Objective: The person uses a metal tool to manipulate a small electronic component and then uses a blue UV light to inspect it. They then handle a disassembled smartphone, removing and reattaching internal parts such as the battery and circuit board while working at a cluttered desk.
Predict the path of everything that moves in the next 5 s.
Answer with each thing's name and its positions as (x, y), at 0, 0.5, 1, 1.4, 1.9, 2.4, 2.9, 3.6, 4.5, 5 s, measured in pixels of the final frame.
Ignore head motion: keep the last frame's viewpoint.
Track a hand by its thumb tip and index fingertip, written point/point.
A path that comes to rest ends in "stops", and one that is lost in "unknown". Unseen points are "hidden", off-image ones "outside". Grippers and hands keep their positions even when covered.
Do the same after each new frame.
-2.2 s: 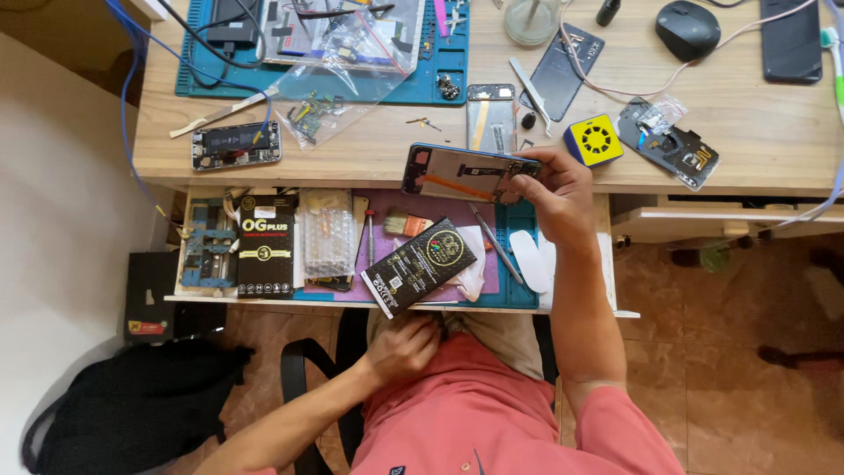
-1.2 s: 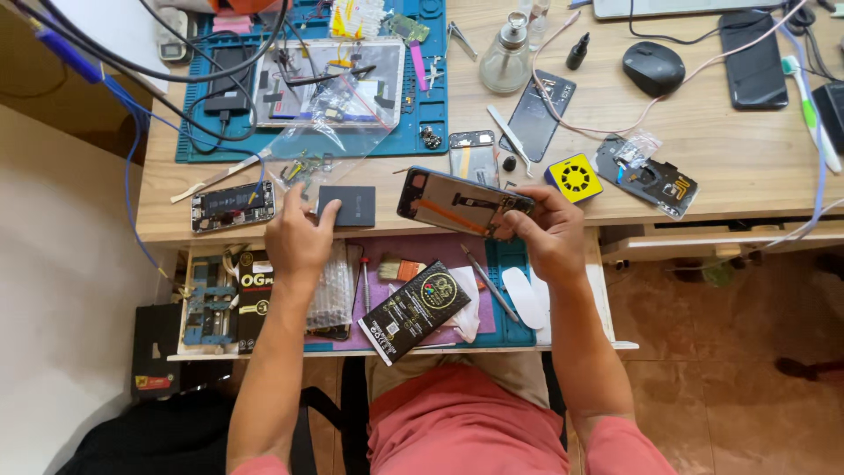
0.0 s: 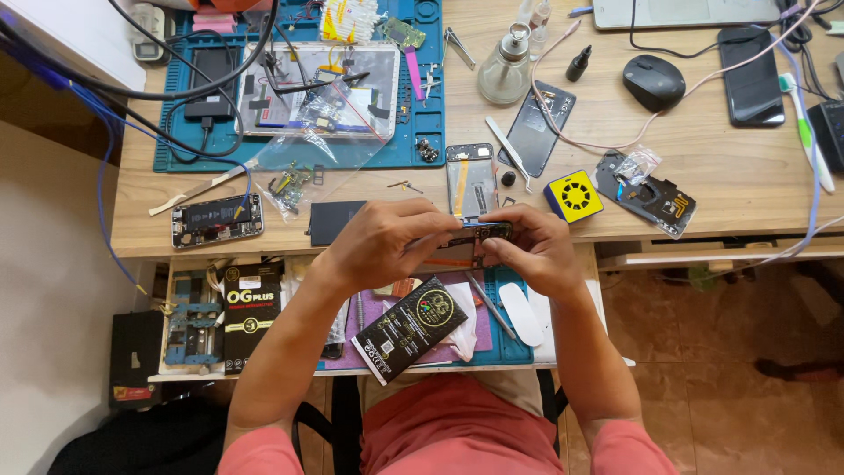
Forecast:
opened smartphone with green circuit board: (455, 243) (458, 253) (457, 266) (453, 275) (422, 282) (433, 278) (439, 269) (444, 271) (455, 269) (464, 272)
left hand: (448, 231)/(464, 230) (450, 237)/(468, 235) (451, 245)/(467, 246) (452, 253)/(468, 252) (409, 273)/(419, 270) (418, 266)/(423, 258) (423, 256)/(425, 243) (428, 255)/(435, 244) (431, 259)/(438, 249) (440, 268)/(446, 252)
right hand: (489, 244)/(483, 219) (496, 253)/(496, 226) (494, 250)/(490, 243) (490, 257)/(478, 250) (468, 280)/(447, 237) (472, 270)/(462, 219) (484, 261)/(477, 212) (490, 260)/(484, 215) (483, 241)/(478, 210) (484, 239)/(479, 212)

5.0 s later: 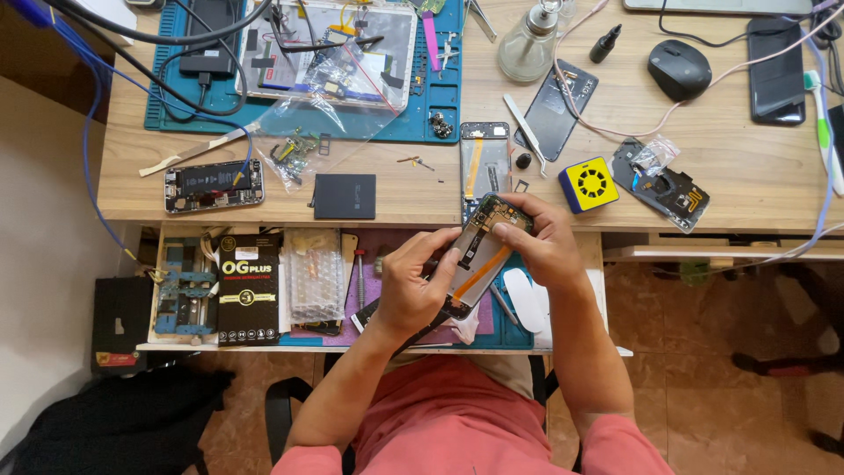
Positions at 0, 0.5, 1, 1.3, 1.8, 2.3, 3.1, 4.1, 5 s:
opened smartphone with green circuit board: (477, 255) (478, 253) (473, 249) (434, 240) (341, 214) (333, 209) stops
tiny electronic component: hidden hidden hidden hidden hidden hidden hidden (480, 239) (500, 207)
left hand: (455, 249)/(462, 233) (456, 246)/(461, 230) (447, 246)/(449, 229) (405, 261)/(402, 251) (324, 231)/(321, 231) (301, 236)/(302, 230) (286, 302)/(217, 300) (481, 242)/(478, 237) (488, 207)/(491, 203)
right hand: (498, 222)/(493, 193) (499, 221)/(496, 191) (496, 223)/(493, 192) (464, 226)/(467, 188) (454, 196)/(454, 187) (428, 211)/(438, 181) (431, 221)/(433, 226) (492, 242)/(486, 230) (507, 213)/(509, 205)

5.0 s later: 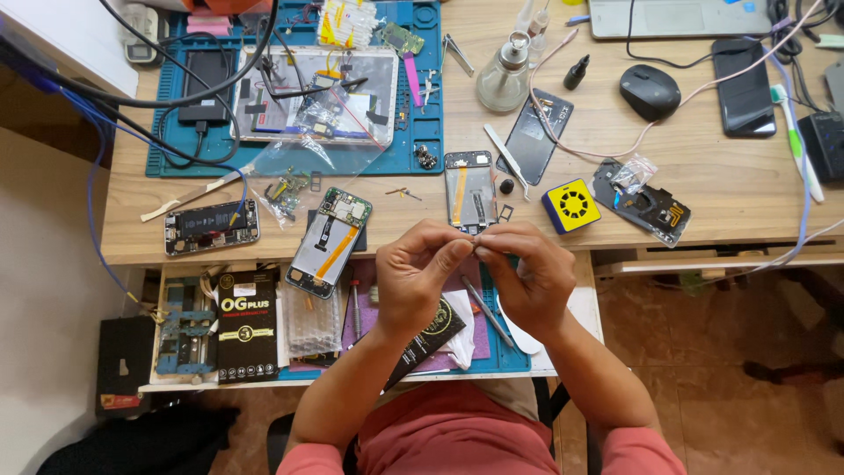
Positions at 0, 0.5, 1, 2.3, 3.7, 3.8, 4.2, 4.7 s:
slim metal blade tool: (488, 313) (488, 313) (488, 313) (488, 313) (488, 300) (508, 316) (484, 373) (470, 366)
tiny electronic component: (475, 240) (489, 188) (492, 209) (456, 220) hidden hidden hidden hidden
left hand: (465, 240)/(468, 236) (472, 185)/(482, 179) (487, 215)/(491, 206) (446, 217)/(450, 214) (403, 317)/(404, 321) (404, 315)/(405, 320) (417, 314)/(418, 317) (432, 307)/(432, 307)
right hand: (481, 247)/(482, 239) (506, 199)/(501, 192) (503, 212)/(498, 201) (549, 194)/(556, 182) (504, 328)/(506, 313) (519, 332)/(518, 319) (465, 349)/(460, 342) (452, 346)/(452, 339)

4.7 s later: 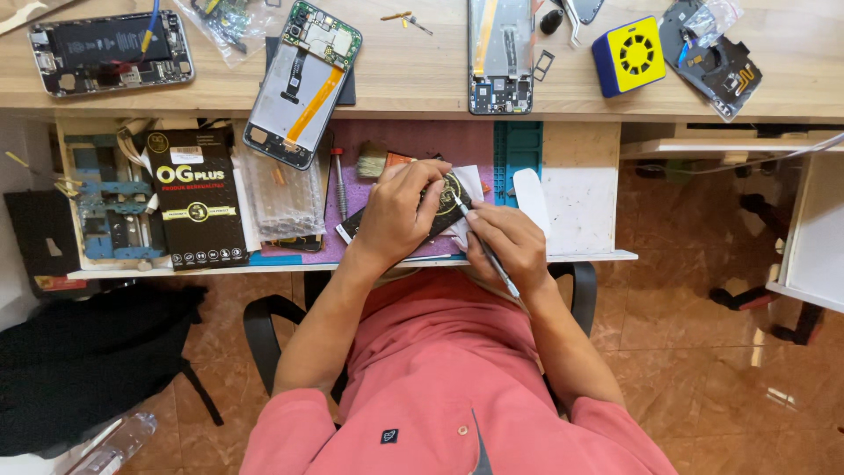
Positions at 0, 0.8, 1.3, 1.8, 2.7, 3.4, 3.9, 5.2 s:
slim metal blade tool: (489, 252) (517, 259) (613, 278) (683, 241) (726, 237) (742, 250) (753, 253) (794, 259)
tiny electronic component: hidden hidden hidden (517, 139) (522, 142) (524, 152) stops
left hand: (442, 182)/(441, 182) (437, 173)/(439, 175) (489, 151)/(484, 152) (506, 147)/(497, 146) (512, 151)/(507, 139) (513, 164)/(501, 143) (514, 166)/(503, 149) (517, 167)/(506, 151)
right hand: (467, 229)/(468, 220) (491, 239)/(494, 220) (568, 261)/(579, 229) (601, 214)/(619, 173) (600, 197)/(598, 177) (594, 208)/(594, 184) (590, 206)/(593, 187) (595, 213)/(599, 194)

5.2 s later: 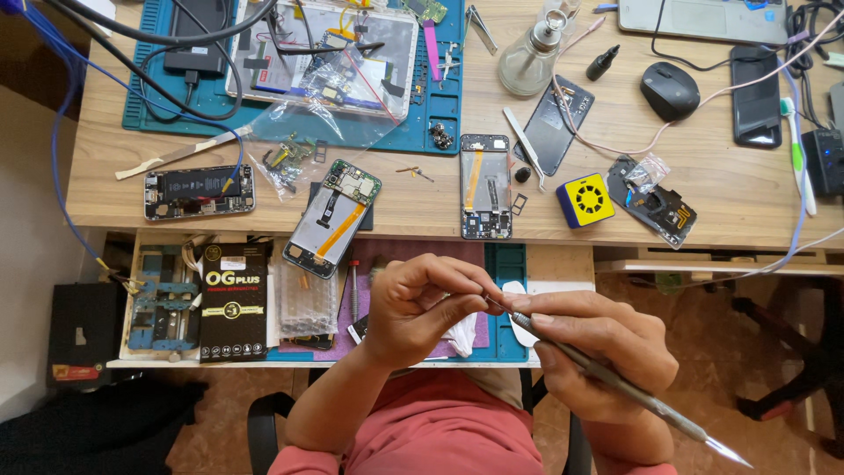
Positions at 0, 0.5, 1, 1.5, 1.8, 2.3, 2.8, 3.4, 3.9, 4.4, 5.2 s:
slim metal blade tool: (617, 381) (633, 395) outside outside outside outside (659, 368) (481, 301) (475, 308) stops
blue and yellow cube UV lamp: (584, 201) (584, 201) (584, 201) (584, 201) (584, 201) (584, 201) (584, 201) (584, 201) (576, 200) (532, 264) (511, 278)
tiny electronic component: (487, 298) (488, 300) (502, 183) (584, 115) (645, 61) (634, 72) (525, 152) (452, 263) (462, 265) (483, 257) (482, 265)
left hand: (481, 305)/(473, 294) (482, 306)/(474, 295) (491, 191)/(481, 184) (572, 126)/(550, 119) (624, 77)/(605, 59) (623, 76)/(567, 62) (512, 154)/(476, 140) (444, 267)/(429, 252) (459, 267)/(443, 253) (481, 262)/(469, 256) (480, 268)/(479, 276)
right hand: (535, 340)/(536, 327) (551, 344)/(547, 325) (586, 325)/(589, 301) (577, 331)/(577, 308) (580, 334)/(582, 314) (577, 336)/(577, 316) (547, 316)/(551, 312) (478, 327)/(500, 317) (563, 217)/(590, 172) (519, 286)/(533, 244) (483, 304)/(537, 252)

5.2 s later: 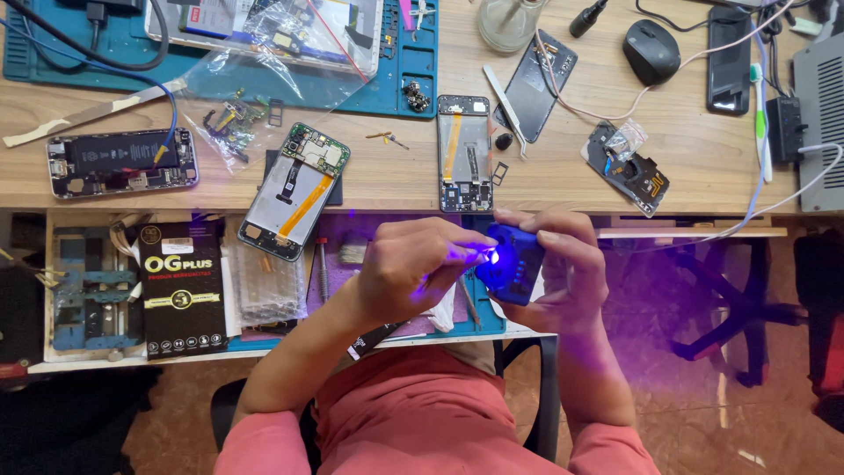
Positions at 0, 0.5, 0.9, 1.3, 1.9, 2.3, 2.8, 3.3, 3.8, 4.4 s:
left hand: (483, 257)/(482, 265) (480, 271)/(482, 274) (476, 281)/(481, 279) (477, 283)/(481, 277) (479, 283)/(481, 278) (478, 283)/(483, 278) (477, 284)/(485, 279) (475, 283)/(480, 278) stops
right hand: (481, 292)/(545, 237) (485, 306)/(552, 250) (485, 308)/(551, 261) (483, 302)/(552, 262) (487, 307)/(552, 254) (485, 302)/(552, 252) (482, 302)/(549, 250) (490, 303)/(548, 244) (493, 308)/(539, 237) (493, 299)/(561, 235)

